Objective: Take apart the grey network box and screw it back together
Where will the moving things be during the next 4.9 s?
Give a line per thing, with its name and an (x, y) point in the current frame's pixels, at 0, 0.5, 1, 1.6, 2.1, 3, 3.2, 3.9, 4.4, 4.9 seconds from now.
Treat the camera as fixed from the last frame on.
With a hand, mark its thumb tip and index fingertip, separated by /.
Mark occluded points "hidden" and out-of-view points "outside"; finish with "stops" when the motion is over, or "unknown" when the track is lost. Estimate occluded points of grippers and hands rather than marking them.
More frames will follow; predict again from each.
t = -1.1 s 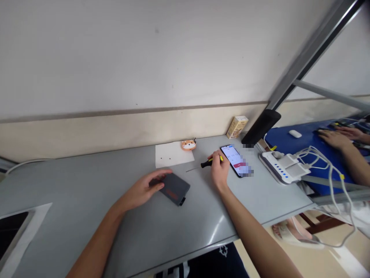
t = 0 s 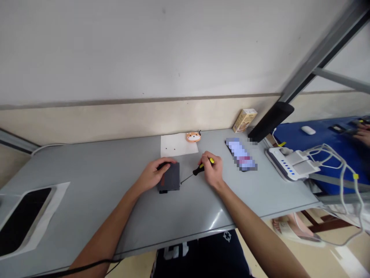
black and yellow screwdriver: (199, 170) (201, 168) (198, 171) (204, 165) (209, 157) (212, 166) (210, 169) (194, 179) (208, 165) (199, 169)
grey network box cover with red logo: (170, 177) (172, 177) (174, 178) (175, 179) (169, 177) (178, 177) (182, 174) (185, 170) (203, 165) (203, 165)
green circuit board: hidden hidden hidden hidden hidden hidden hidden (174, 173) (180, 170) (183, 171)
left hand: (170, 164)/(175, 163) (177, 173)/(182, 171) (179, 178)/(185, 177) (183, 179)/(184, 182) (170, 149)/(169, 150) (177, 175)/(171, 165) (180, 188)/(181, 169) (180, 188)/(179, 160) (174, 182)/(176, 161) (179, 176)/(180, 167)
right hand: (203, 156)/(200, 166) (205, 154)/(202, 164) (203, 157)/(200, 167) (210, 152)/(207, 161) (219, 146)/(213, 153) (220, 152)/(216, 162) (215, 157)/(215, 170) (191, 175)/(191, 182) (217, 155)/(211, 165) (207, 161)/(202, 170)

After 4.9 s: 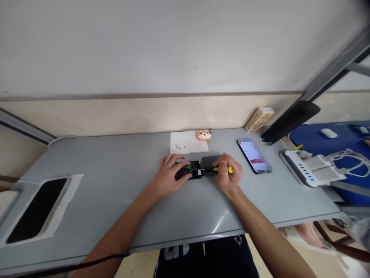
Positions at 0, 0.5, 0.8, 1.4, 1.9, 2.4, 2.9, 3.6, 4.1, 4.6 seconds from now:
black and yellow screwdriver: (213, 169) (224, 153) (221, 155) (190, 151) stops
left hand: (190, 174)/(190, 166) (193, 147)/(193, 148) (198, 144)/(198, 144) (172, 163)/(177, 164) (176, 165)/(180, 166) stops
right hand: (221, 161)/(215, 170) (236, 145)/(227, 150) (234, 145)/(226, 151) (189, 139)/(194, 147) (191, 139)/(195, 149) stops

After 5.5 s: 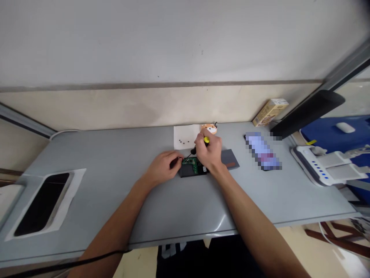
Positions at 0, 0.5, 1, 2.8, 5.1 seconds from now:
black and yellow screwdriver: (195, 150) (197, 149) (201, 148) hidden (301, 170)
left hand: (180, 160)/(184, 161) (181, 160)/(185, 160) (184, 161)/(186, 159) (163, 151)/(168, 150) (200, 170)/(199, 150)
right hand: (199, 134)/(203, 145) (200, 134)/(204, 145) (207, 132)/(207, 143) unknown

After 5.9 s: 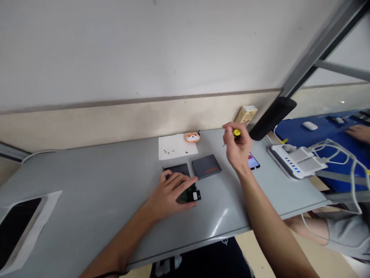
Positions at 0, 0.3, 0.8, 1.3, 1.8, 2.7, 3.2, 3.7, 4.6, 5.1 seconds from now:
black and yellow screwdriver: (232, 136) (210, 153) (205, 152) (203, 153) (228, 144) (216, 147) (209, 146) (210, 148) (217, 150) (201, 157)
grey network box cover with red logo: (206, 166) (204, 167) (199, 165) stops
left hand: (195, 199)/(197, 178) (199, 212)/(200, 185) (163, 167)/(165, 167) (158, 163)/(160, 162) (171, 174)/(174, 170) (155, 165)/(159, 161) (159, 166)/(162, 161) (157, 165)/(160, 160) (154, 165)/(158, 160) (151, 165)/(157, 162)
right hand: (227, 130)/(222, 132) (200, 161)/(199, 154) (196, 159)/(197, 153) (195, 157)/(195, 152) (234, 127)/(228, 128) (228, 133)/(223, 138) (217, 137)/(215, 141) (219, 137)/(215, 141) (206, 149)/(204, 147) (188, 163)/(192, 153)

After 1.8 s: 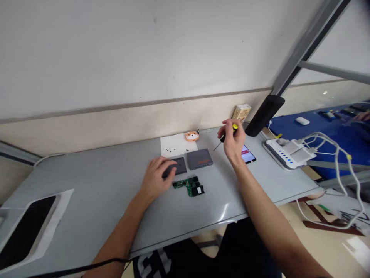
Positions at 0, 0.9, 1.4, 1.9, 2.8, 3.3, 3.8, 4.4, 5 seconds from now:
black and yellow screwdriver: (224, 138) (213, 142) (207, 142) (208, 144) (213, 144) (200, 153) (202, 153) (201, 181) (188, 164)
green circuit board: (191, 185) (191, 185) (191, 185) (191, 185) (191, 185) (191, 185) (191, 185) (190, 186) (176, 163)
left hand: (174, 169)/(176, 165) (158, 162)/(161, 159) (162, 163)/(164, 159) (160, 162)/(163, 158) (157, 162)/(160, 158) (155, 162)/(160, 159) (156, 162)/(159, 157) (154, 163)/(158, 158) (158, 167)/(161, 165)
right hand: (228, 122)/(222, 124) (223, 129)/(219, 134) (214, 133)/(212, 137) (215, 133)/(213, 137) (204, 143)/(202, 142) (189, 159)/(192, 150) (192, 156)/(190, 152) (191, 201)/(189, 184) (177, 172)/(180, 164)

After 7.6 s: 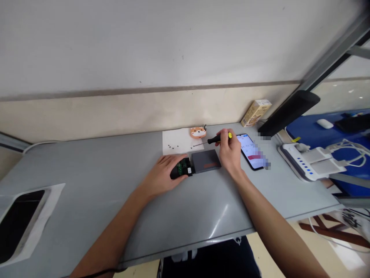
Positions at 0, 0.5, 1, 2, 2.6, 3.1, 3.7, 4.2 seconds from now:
black and yellow screwdriver: (214, 140) (209, 142) (212, 143) (207, 148) (202, 156) (201, 158) (188, 153) (194, 149)
small black screw: (192, 147) (182, 147) (185, 149) hidden hidden hidden hidden hidden
left hand: (185, 174)/(187, 157) (184, 174)/(187, 161) (186, 174)/(186, 161) (181, 163)/(182, 163) (187, 176)/(189, 158) (187, 175)/(189, 159) (187, 175)/(188, 163) (186, 174)/(186, 168)
right hand: (224, 130)/(217, 137) (225, 131)/(214, 139) (226, 131)/(217, 140) (217, 135)/(210, 143) (207, 144)/(205, 151) (204, 146)/(203, 153) (180, 142)/(189, 151) (194, 132)/(194, 140)

